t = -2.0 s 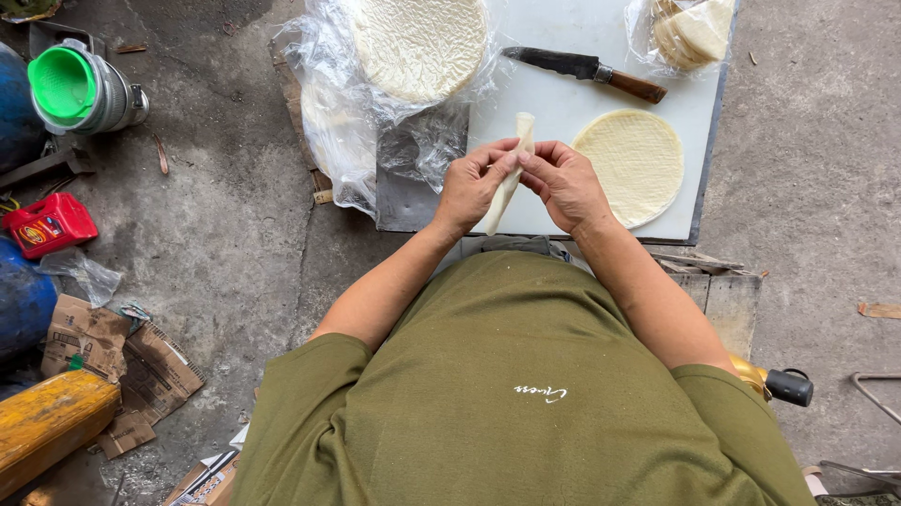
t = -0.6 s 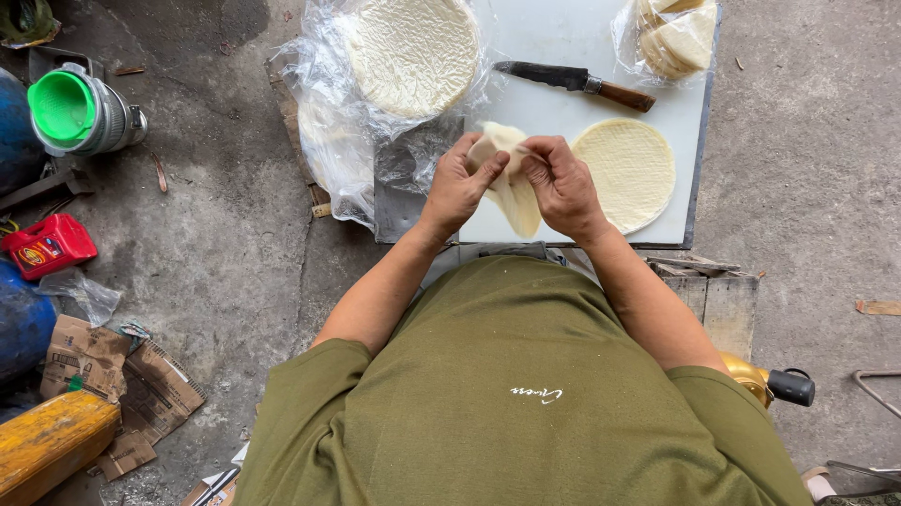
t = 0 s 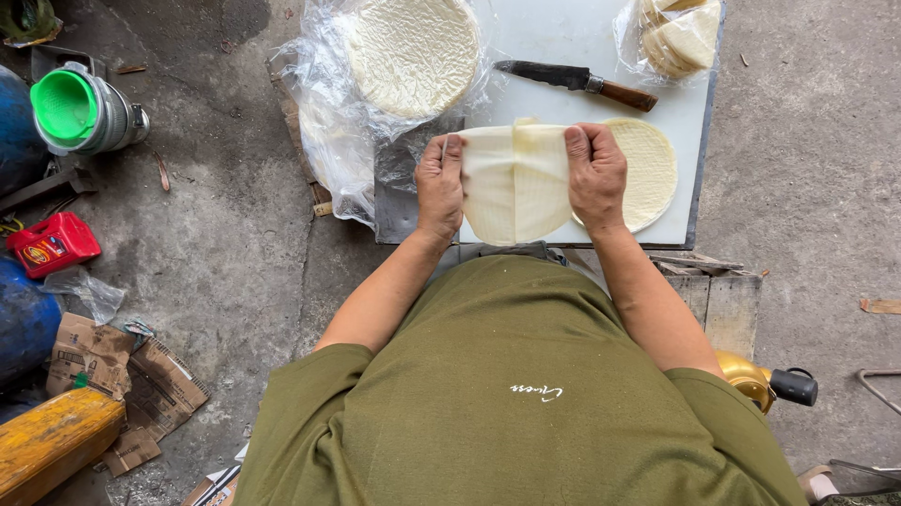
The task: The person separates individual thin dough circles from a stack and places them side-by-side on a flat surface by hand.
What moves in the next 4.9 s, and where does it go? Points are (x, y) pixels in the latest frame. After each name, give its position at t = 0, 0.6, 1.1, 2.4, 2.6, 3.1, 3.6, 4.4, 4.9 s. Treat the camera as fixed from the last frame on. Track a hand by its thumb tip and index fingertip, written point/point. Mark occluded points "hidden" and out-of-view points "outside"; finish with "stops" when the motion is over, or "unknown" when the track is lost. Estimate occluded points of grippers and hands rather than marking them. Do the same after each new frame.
thin round dough sheet: (542, 180) (566, 160) (597, 180) (709, 130) (609, 165) stops
thin round dough sheet: (490, 183) (473, 172) (463, 175) (462, 165) (462, 165) (462, 165) (462, 165) (464, 162) (476, 203)
left hand: (454, 139)/(469, 147) (431, 141)/(441, 151) (426, 146)/(409, 144) (459, 155)/(459, 153) (446, 167)/(445, 164) (473, 184)/(471, 181) (418, 170)/(385, 158) (446, 192)/(429, 168) (463, 218)/(476, 194)
right hand: (569, 134)/(564, 138) (609, 131)/(603, 140) (651, 152)/(650, 162) (668, 154)/(665, 150) (592, 194)/(587, 187) (575, 213)/(577, 203) (564, 222)/(568, 200) (495, 183)/(497, 154) (483, 194)/(478, 182)

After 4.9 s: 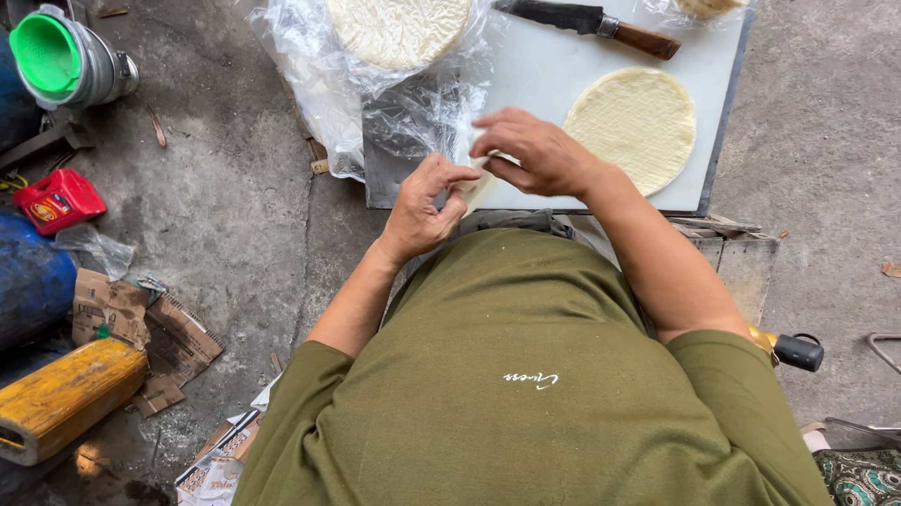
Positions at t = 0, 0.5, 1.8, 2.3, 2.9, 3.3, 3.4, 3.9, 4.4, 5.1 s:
thin round dough sheet: (477, 179) (592, 185) (619, 176) (616, 141) (627, 140) (629, 138) (629, 138) (628, 139) (619, 148) (615, 149)
left hand: (464, 195)/(477, 169) (546, 150)/(546, 152) (576, 132)/(571, 114) (562, 124)/(554, 109) (593, 170)/(601, 125) (590, 162)/(602, 123) (591, 143)/(599, 107) (603, 98)/(610, 91) (588, 121)/(601, 108) (591, 117)/(593, 105)
right hand: (486, 167)/(480, 154) (639, 152)/(647, 148) (687, 160)/(710, 135) (668, 146)/(699, 121) (601, 164)/(623, 128) (601, 176)/(621, 147) (603, 176)/(623, 149) (599, 179)/(620, 149) (605, 142)/(612, 107) (647, 147)/(654, 127)

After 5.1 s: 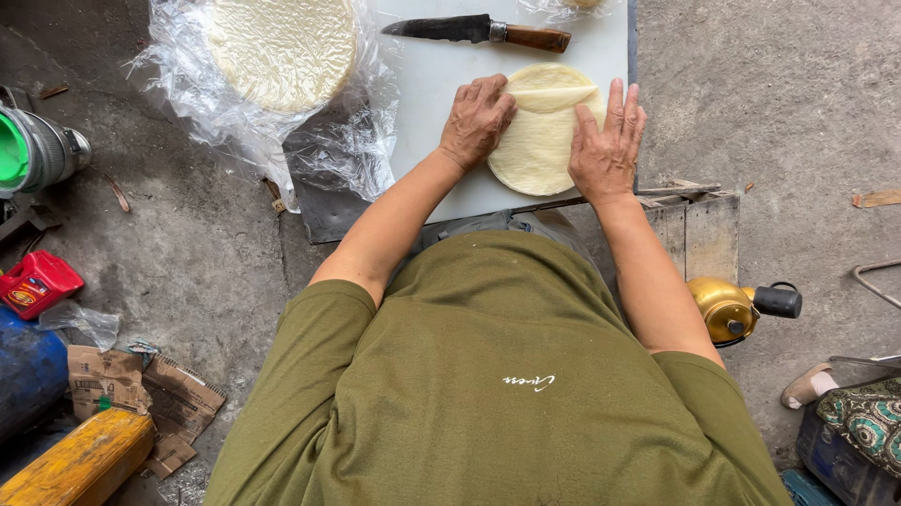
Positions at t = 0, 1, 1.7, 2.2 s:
left hand: (512, 110)/(511, 97) (495, 123)/(486, 99) (412, 180)/(408, 168) (289, 210)/(285, 203)
right hand: (576, 127)/(579, 105) (576, 103)/(597, 71) (475, 48)/(461, 22) (528, 25)/(520, 1)

